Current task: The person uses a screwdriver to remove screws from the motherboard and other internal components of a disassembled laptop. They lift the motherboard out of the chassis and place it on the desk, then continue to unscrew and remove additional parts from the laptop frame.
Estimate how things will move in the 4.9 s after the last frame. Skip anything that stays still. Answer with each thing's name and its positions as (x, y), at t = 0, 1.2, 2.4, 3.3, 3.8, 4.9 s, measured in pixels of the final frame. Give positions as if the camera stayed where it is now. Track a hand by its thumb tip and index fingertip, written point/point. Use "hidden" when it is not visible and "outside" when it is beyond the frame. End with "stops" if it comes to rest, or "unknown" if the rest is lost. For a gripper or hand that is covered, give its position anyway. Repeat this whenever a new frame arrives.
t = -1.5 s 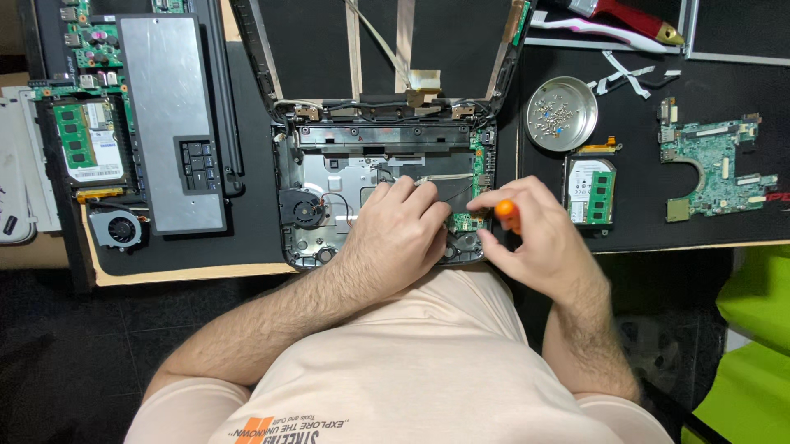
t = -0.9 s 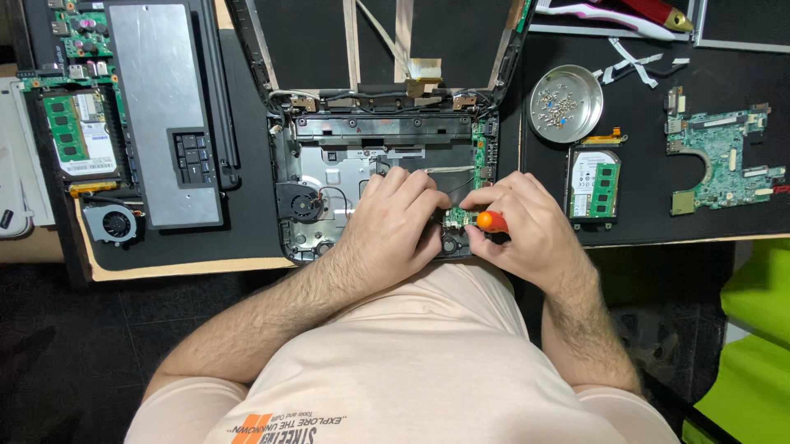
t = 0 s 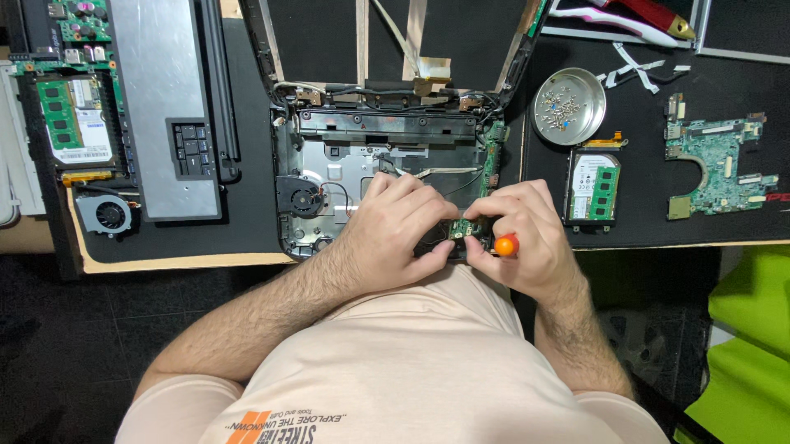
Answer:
orange and red screwdriver: (506, 245) (563, 268) (709, 238) (432, 170) (401, 151) (382, 163)
narrow L-shaped green circuit board: (490, 180) (525, 198) (634, 202) stops
left hand: (451, 239)/(454, 215) (456, 240)/(448, 230) (504, 341)/(518, 326) (321, 207)/(320, 184) (324, 210)/(321, 190) (324, 210)/(324, 193)
right hand: (465, 226)/(497, 245) (499, 240)/(538, 270) (670, 223)/(684, 246) (404, 178)/(411, 150) (382, 158)/(399, 131) (370, 164)/(367, 146)

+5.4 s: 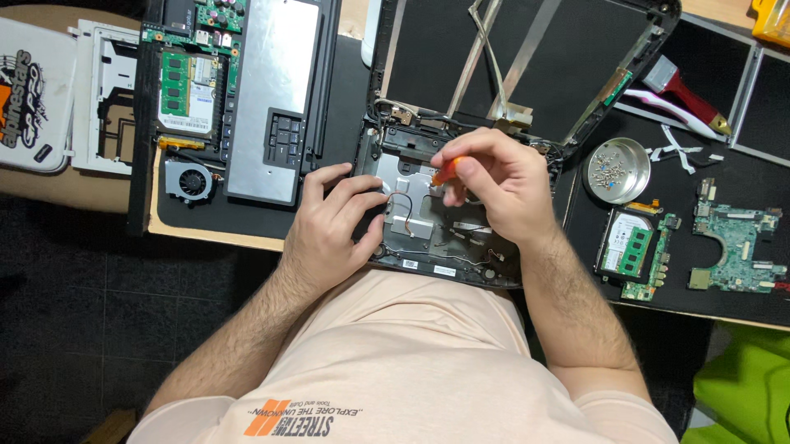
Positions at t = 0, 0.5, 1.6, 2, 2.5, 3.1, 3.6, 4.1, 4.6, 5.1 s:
orange and red screwdriver: (449, 171) (451, 174) (451, 175) (453, 169) (462, 163) (674, 197) (720, 163) (509, 209) (405, 170) (384, 158)
left hand: (380, 212)/(386, 198) (380, 212)/(387, 198) (380, 212)/(387, 198) (380, 212)/(387, 197) (380, 212)/(386, 198) (379, 209)/(384, 198) (379, 209)/(384, 198) (369, 213)/(378, 181) (353, 207)/(335, 171) (354, 205)/(361, 193)
right hand: (455, 161)/(444, 158) (454, 170)/(448, 161) (459, 165)/(442, 163) (466, 157)/(441, 159) (481, 153)/(455, 140) (618, 181)/(629, 180) (684, 152)/(687, 159) (488, 208)/(476, 206) (393, 188)/(393, 158) (373, 172)/(373, 150)

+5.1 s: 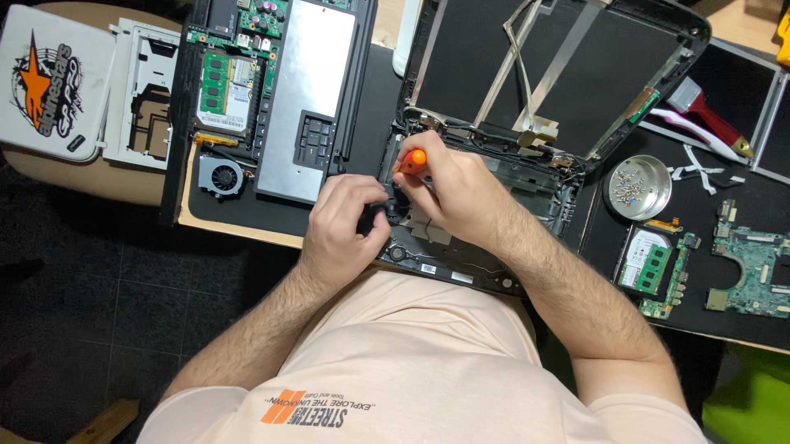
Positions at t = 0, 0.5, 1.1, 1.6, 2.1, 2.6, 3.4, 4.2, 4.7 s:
right hand: (400, 176)/(402, 155) (398, 175)/(387, 156) (392, 197)/(394, 158) (403, 172)/(388, 168) (412, 165)/(391, 143) (409, 158)/(390, 154) (420, 146)/(391, 135) (404, 168)/(398, 136) (415, 152)/(389, 153)

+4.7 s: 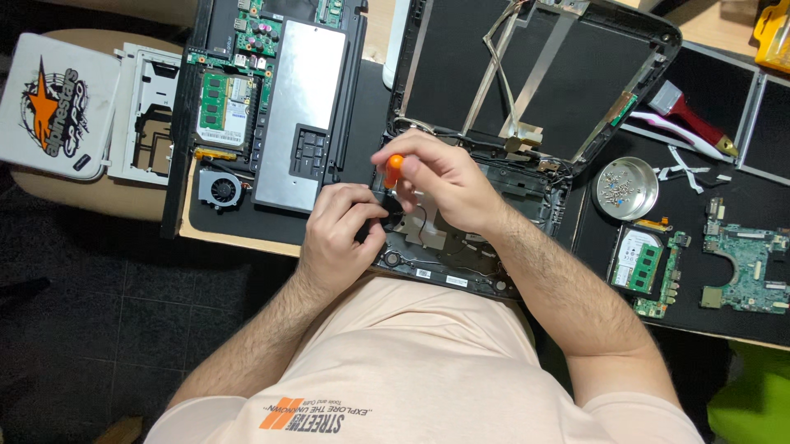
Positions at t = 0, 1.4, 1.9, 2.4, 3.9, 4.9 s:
orange and red screwdriver: (393, 170) (397, 168) (402, 175) (412, 165) (469, 221) (391, 212)
left hand: (371, 215)/(385, 214) (371, 215)/(385, 214) (371, 215)/(384, 214) (372, 214)/(385, 214) (368, 234)/(373, 194) (366, 229)/(370, 184)
right hand: (404, 160)/(379, 162) (405, 157)/(378, 160) (394, 181)/(386, 160) (434, 136)/(396, 145) (452, 237)/(459, 203) (384, 222)/(380, 203)

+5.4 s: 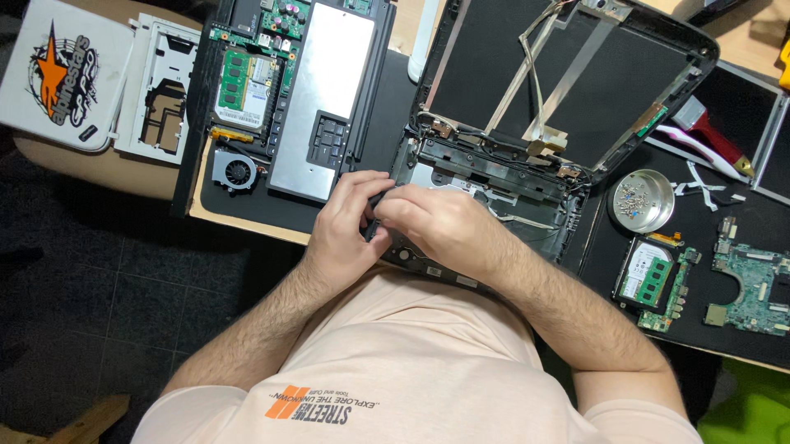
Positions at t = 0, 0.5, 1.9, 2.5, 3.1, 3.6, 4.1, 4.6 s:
orange and red screwdriver: (403, 213) (398, 222) (388, 214) (390, 215) (394, 212) (391, 212) (401, 209) (394, 199)
right hand: (390, 219)/(379, 215) (381, 224)/(379, 224) (391, 207)/(362, 195) (390, 210)/(370, 220) (386, 214)/(377, 207) (395, 197)/(367, 204) (384, 221)/(379, 194) (400, 189)/(368, 188)

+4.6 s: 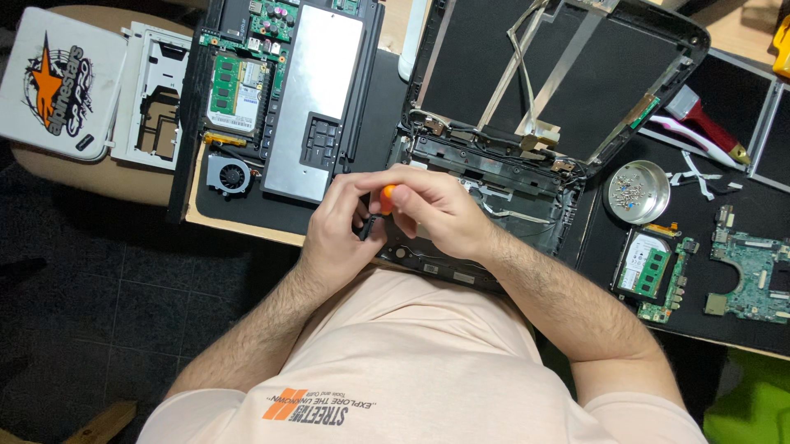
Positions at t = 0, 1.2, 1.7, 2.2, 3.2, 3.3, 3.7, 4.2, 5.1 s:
orange and red screwdriver: (386, 199) (385, 203) (396, 182) (389, 188) (398, 176) (396, 178) (397, 178) (396, 189) (398, 203)
right hand: (392, 189)/(360, 189) (384, 199)/(363, 198) (391, 184)/(379, 166) (385, 190)/(374, 176) (397, 173)/(386, 164) (396, 175)/(385, 166) (396, 176)/(384, 168) (389, 195)/(374, 183) (385, 212)/(385, 187)

